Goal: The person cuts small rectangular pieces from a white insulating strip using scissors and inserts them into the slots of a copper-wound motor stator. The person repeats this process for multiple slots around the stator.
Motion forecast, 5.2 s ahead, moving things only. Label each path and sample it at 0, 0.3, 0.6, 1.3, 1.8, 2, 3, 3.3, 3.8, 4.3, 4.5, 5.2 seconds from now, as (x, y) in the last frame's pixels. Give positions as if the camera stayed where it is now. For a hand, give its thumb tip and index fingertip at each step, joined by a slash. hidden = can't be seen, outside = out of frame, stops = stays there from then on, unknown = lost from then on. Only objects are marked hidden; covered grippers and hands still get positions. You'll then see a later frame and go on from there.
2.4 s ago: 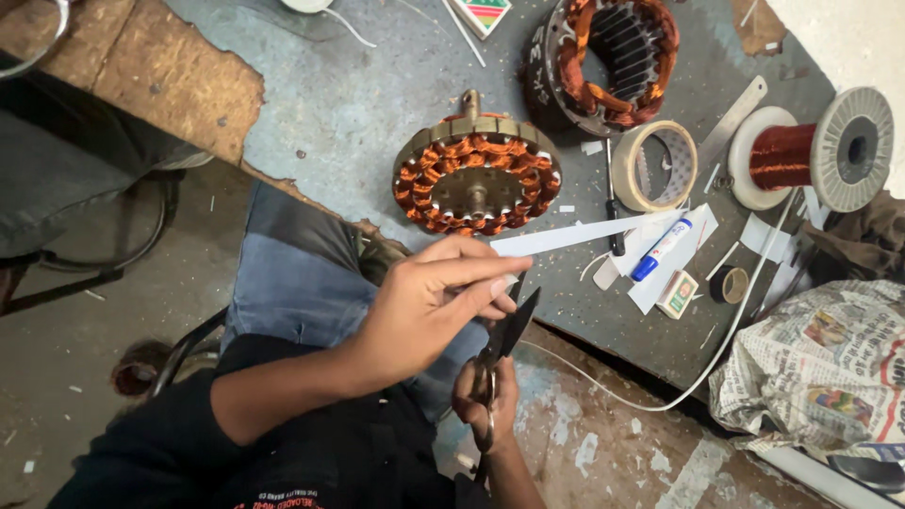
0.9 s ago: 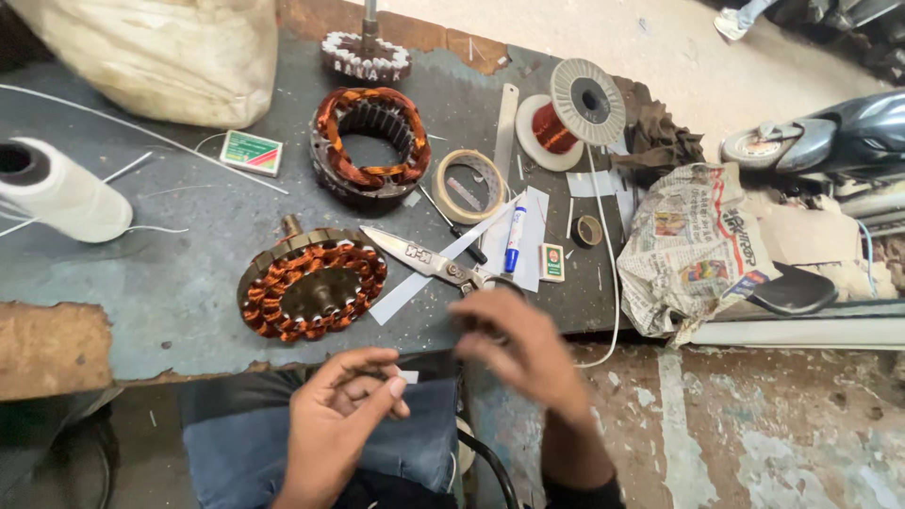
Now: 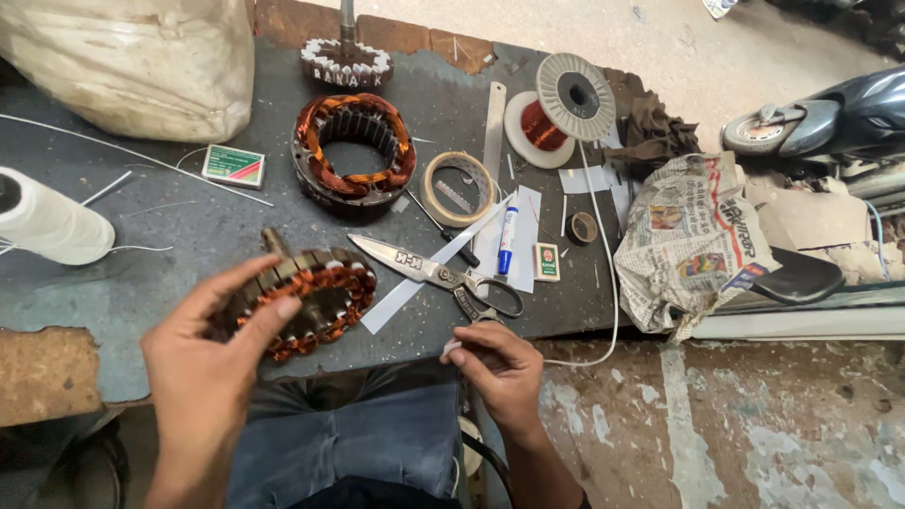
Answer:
copper-wound stator with shaft: (300, 301) (335, 329) (346, 327) (351, 337) (356, 341) (356, 342) (360, 347) (351, 361) (351, 369) (337, 352) (335, 324) (304, 300)
small white insulation piece: (451, 348) (441, 346) (428, 343) (386, 347) (390, 351) (389, 350) (386, 357) (380, 369) hidden hidden hidden hidden
left hand: (291, 307)/(273, 264) (344, 358)/(320, 304) (362, 358)/(338, 301) (365, 373)/(354, 315) (373, 369)/(368, 323) (374, 368)/(368, 320) (376, 382)/(370, 326) (386, 392)/(359, 330) (398, 403)/(368, 360) (365, 362)/(318, 323) (354, 343)/(325, 300) (322, 315)/(312, 277)
right hand: (455, 353)/(457, 334) (445, 351)/(454, 336) (427, 343)/(442, 343) (391, 351)/(397, 348) (391, 363)/(390, 357) (389, 356)/(385, 353) (412, 363)/(386, 357) (375, 371)/(388, 310) (383, 389)/(387, 338) (380, 353)/(390, 303) (374, 317)/(386, 311) (371, 300)/(348, 295)

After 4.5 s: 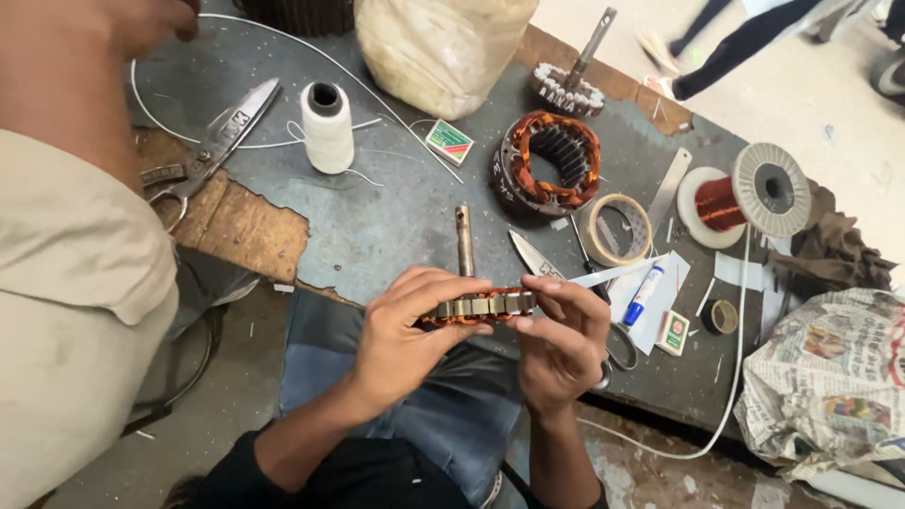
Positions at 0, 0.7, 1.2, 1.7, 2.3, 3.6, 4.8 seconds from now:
copper-wound stator with shaft: (478, 305) (462, 275) (459, 269) stops
large steel scissors with dark handles: (552, 279) (552, 279) (552, 279) (584, 310) (589, 455) (517, 416) (590, 308)
long white insulating strip: (611, 273) (611, 273) (611, 273) (611, 273) (575, 321) (547, 291) (590, 281)
small white insulation piece: hidden hidden hidden hidden hidden (507, 338) (496, 384)
left hand: (483, 329)/(480, 282) (471, 294)/(475, 259) (460, 280)/(435, 237) (478, 353)/(496, 312) (508, 354)/(512, 334) (502, 347)/(511, 314) (489, 382)/(498, 369)
right hand: (508, 316)/(526, 314) (509, 300)/(499, 287) (594, 367)/(589, 336) (596, 369)/(620, 301) (553, 495)/(583, 443) (510, 482)/(510, 409) (586, 369)/(610, 297)

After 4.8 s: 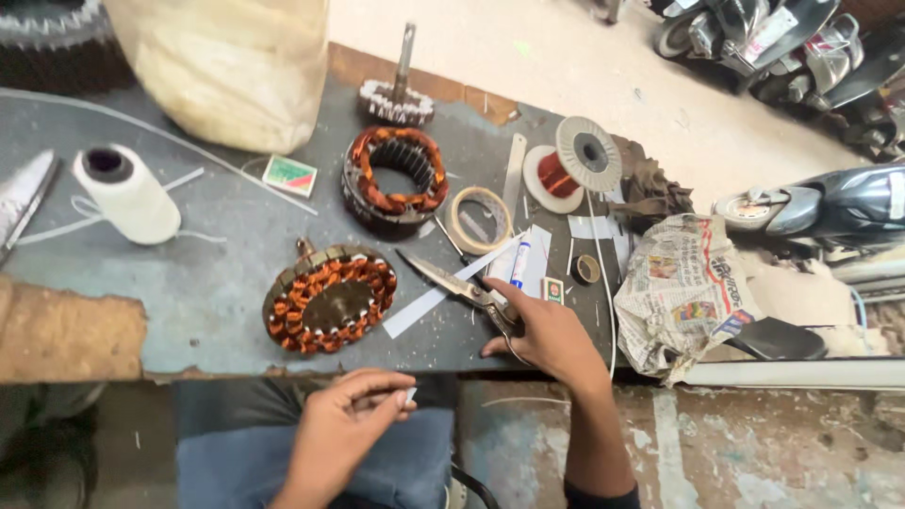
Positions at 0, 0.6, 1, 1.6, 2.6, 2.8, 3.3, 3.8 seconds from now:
copper-wound stator with shaft: (330, 298) (330, 298) (325, 301) (359, 343) (369, 343) (371, 343) (392, 328) (378, 347)
small white insulation piece: (410, 396) hidden hidden (404, 352) (406, 356) (410, 357) (457, 310) (419, 359)
left hand: (403, 397)/(409, 380) (401, 399)/(397, 378) (313, 292)/(307, 258) (374, 375)/(364, 317) (395, 369)/(393, 328) (399, 371)/(395, 329) (415, 346)/(407, 311) (408, 376)/(403, 328)
right hand: (489, 351)/(490, 279) (428, 398)/(433, 390) (458, 371)/(461, 359) (401, 360)/(413, 360) (403, 361)/(402, 359) (419, 358)/(410, 361) (471, 324)/(453, 313) (426, 357)/(412, 358)

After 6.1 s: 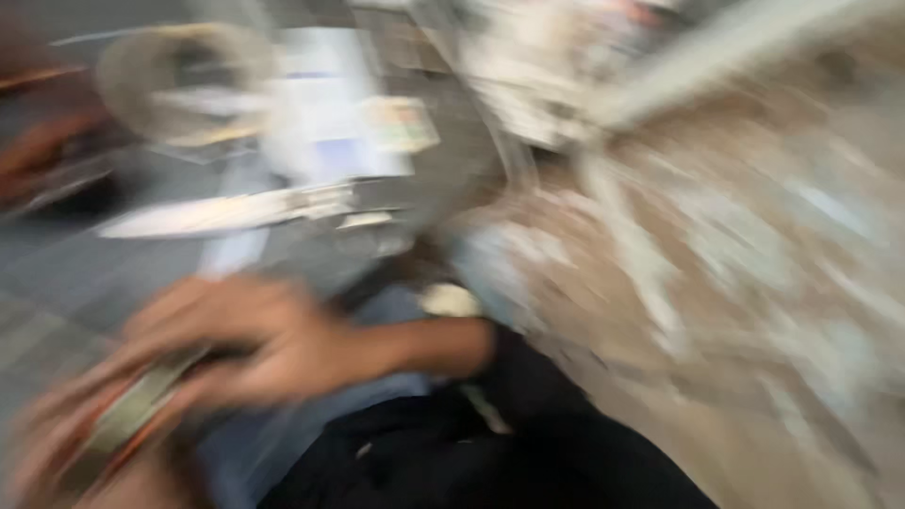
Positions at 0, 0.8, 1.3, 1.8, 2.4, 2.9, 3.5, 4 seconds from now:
copper-wound stator with shaft: (127, 421) (108, 405) (39, 368) outside stops
large steel scissors with dark handles: (311, 205) (311, 205) (311, 205) (279, 181) (453, 215) (384, 328) (362, 313) (339, 343)
long white insulating strip: (233, 247) (233, 247) (233, 247) (233, 247) (252, 284) (237, 248) (221, 217) (204, 240)
small white insulation piece: hidden hidden hidden hidden hidden hidden (227, 308) (214, 325)
left hand: (172, 382)/(103, 370) (178, 386)/(98, 373) outside (258, 350)/(223, 359) (269, 370)/(262, 343) (243, 326)/(219, 299) (236, 316)/(207, 293) (217, 338)/(156, 305)
right hand: (202, 409)/(156, 359) (203, 331)/(186, 347) (311, 225)/(266, 201) (366, 209)/(305, 163) (438, 265)/(449, 182) (419, 373)/(378, 296) (394, 355)/(364, 296) (399, 370)/(351, 289)

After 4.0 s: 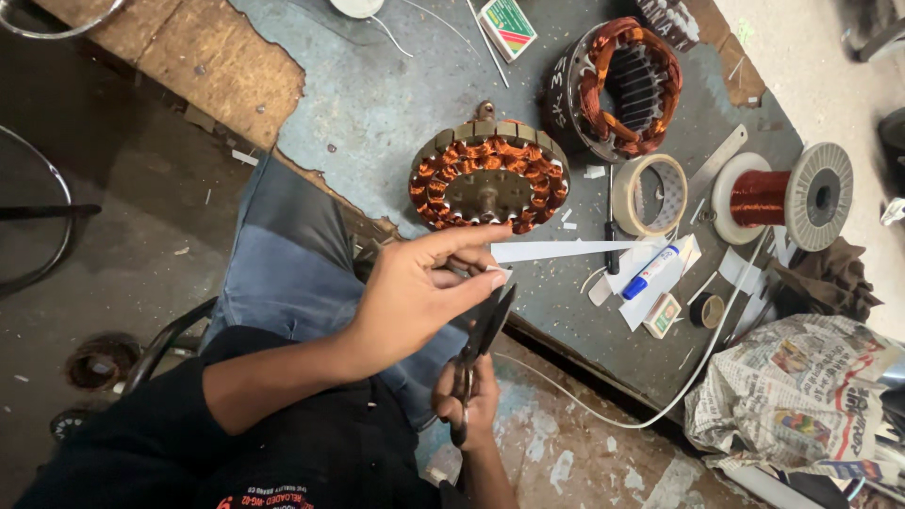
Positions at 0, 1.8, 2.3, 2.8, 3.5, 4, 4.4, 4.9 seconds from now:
copper-wound stator with shaft: (488, 178) (488, 178) (505, 183) (504, 221) (491, 255) (493, 264) (495, 269) (505, 260)
large steel scissors with dark handles: (471, 353) (601, 250) stops
long white insulating strip: (566, 249) (601, 232) stops
small white insulation piece: (502, 274) hidden hidden hidden (519, 284) (524, 292) (526, 295) (525, 283)
left hand: (493, 279)/(503, 229) (514, 200)/(484, 77) (513, 204)/(521, 153) (509, 260)/(529, 205) (488, 293)/(511, 232) (491, 301)/(524, 250) (502, 300)/(532, 258) (505, 288)/(529, 248)

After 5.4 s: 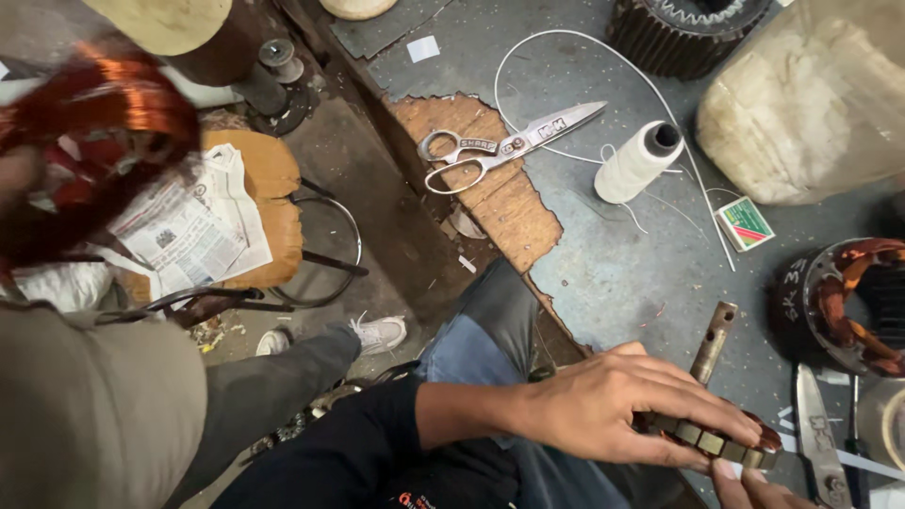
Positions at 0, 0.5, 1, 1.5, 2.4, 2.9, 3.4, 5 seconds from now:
copper-wound stator with shaft: (704, 434) (708, 448) (714, 448) (670, 455) (680, 409) (680, 422) (703, 332) (690, 336)
large steel scissors with dark handles: (827, 478) (827, 478) (827, 478) (827, 478) (827, 478) (827, 478) (830, 458) outside
long white insulating strip: (841, 458) (841, 458) (841, 458) (841, 458) (841, 458) (841, 458) (841, 458) (787, 453)
small white insulation piece: (730, 467) (736, 486) (715, 493) (675, 506) hidden hidden hidden hidden
left hand: (687, 469)/(722, 439) (695, 485)/(734, 455) (705, 491)/(742, 457) outside/(697, 473) (669, 436)/(697, 388) (691, 455)/(717, 414) (729, 316)/(738, 287) (683, 425)/(696, 403)
right hand: (728, 479)/(718, 451) (727, 505)/(723, 475) outside/(731, 478) (681, 508)/(720, 464) (710, 452)/(751, 462) (699, 448)/(721, 460) (843, 471)/(866, 432) outside

